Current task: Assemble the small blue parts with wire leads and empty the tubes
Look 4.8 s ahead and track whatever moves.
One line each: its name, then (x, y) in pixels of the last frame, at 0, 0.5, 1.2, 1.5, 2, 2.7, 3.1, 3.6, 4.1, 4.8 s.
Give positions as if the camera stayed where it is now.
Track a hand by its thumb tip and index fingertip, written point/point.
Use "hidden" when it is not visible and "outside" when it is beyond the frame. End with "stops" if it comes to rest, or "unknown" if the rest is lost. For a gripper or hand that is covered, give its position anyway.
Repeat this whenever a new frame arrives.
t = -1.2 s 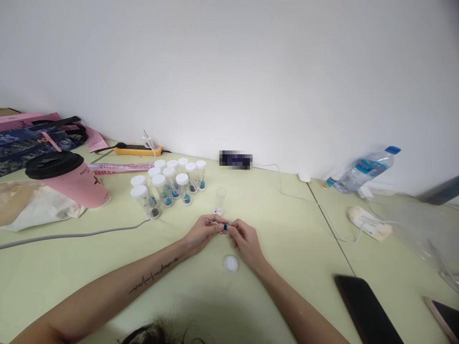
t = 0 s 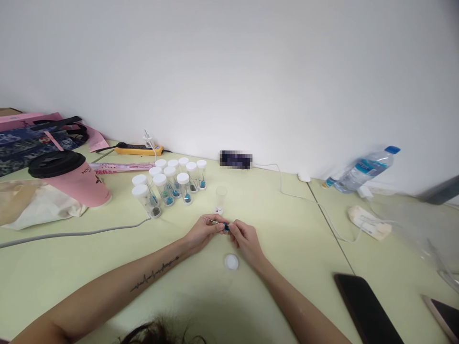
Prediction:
right hand: (231, 224)/(233, 237) (228, 227)/(230, 228) (231, 224)/(233, 234) (232, 224)/(234, 233) (231, 224)/(233, 234) (240, 219)/(234, 234) (233, 222)/(233, 236) (235, 221)/(233, 234) (231, 225)/(231, 227) (230, 226)/(232, 227)

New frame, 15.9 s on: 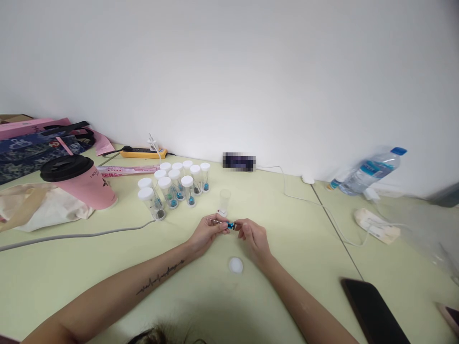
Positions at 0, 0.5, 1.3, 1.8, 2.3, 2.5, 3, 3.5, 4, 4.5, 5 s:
small blue part with wire leads: (230, 226) (230, 225) (231, 228) (230, 228) (226, 224) (229, 227) (231, 227) (233, 217) (245, 203) (245, 201) (238, 210)
left hand: (229, 224)/(228, 224) (229, 224)/(227, 223) (230, 228)/(229, 228) (230, 228)/(225, 230) (226, 223)/(233, 225) (230, 224)/(237, 227) (231, 224)/(236, 225) (216, 212)/(214, 207) (228, 213)/(227, 204) (227, 212)/(224, 200) (225, 213)/(224, 204)
right hand: (245, 224)/(234, 227) (237, 226)/(233, 228) (232, 233)/(233, 233) (232, 233)/(230, 234) (246, 222)/(237, 232) (251, 216)/(244, 214) (246, 218)/(241, 221) (251, 216)/(245, 214) (268, 207)/(263, 202) (268, 202)/(262, 197) (258, 207)/(248, 205)

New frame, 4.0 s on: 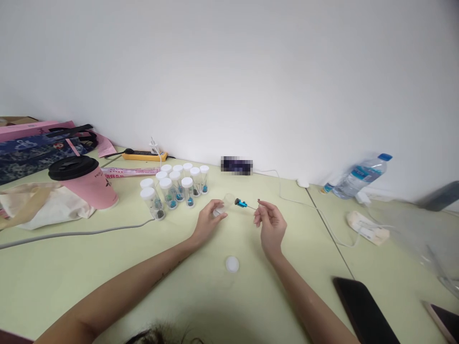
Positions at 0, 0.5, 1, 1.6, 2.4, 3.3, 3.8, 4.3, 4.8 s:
small blue part with wire leads: (242, 204) (242, 201) (235, 209) (222, 211) (215, 210) (224, 216) (225, 222) stops
clear plastic tube: (223, 205) (222, 207) (221, 209) (227, 211) (222, 203) (231, 208) (234, 216) stops
white round tube cap: (232, 264) (232, 264) (232, 264) (232, 264) (232, 264) (250, 215) (254, 209) (253, 213) (253, 215)
left hand: (226, 213)/(225, 205) (225, 212)/(222, 201) (223, 214)/(222, 205) (222, 215)/(221, 205) (223, 210)/(223, 199) (232, 222)/(230, 209) (235, 228)/(237, 214) (236, 231)/(238, 215) (236, 233)/(239, 216)
right hand: (263, 207)/(259, 203) (263, 202)/(258, 198) (254, 207)/(245, 205) (249, 215)/(235, 211) (247, 213)/(242, 198) (252, 219)/(247, 212) (255, 214)/(249, 204) (254, 217)/(245, 205) (254, 218)/(244, 207)

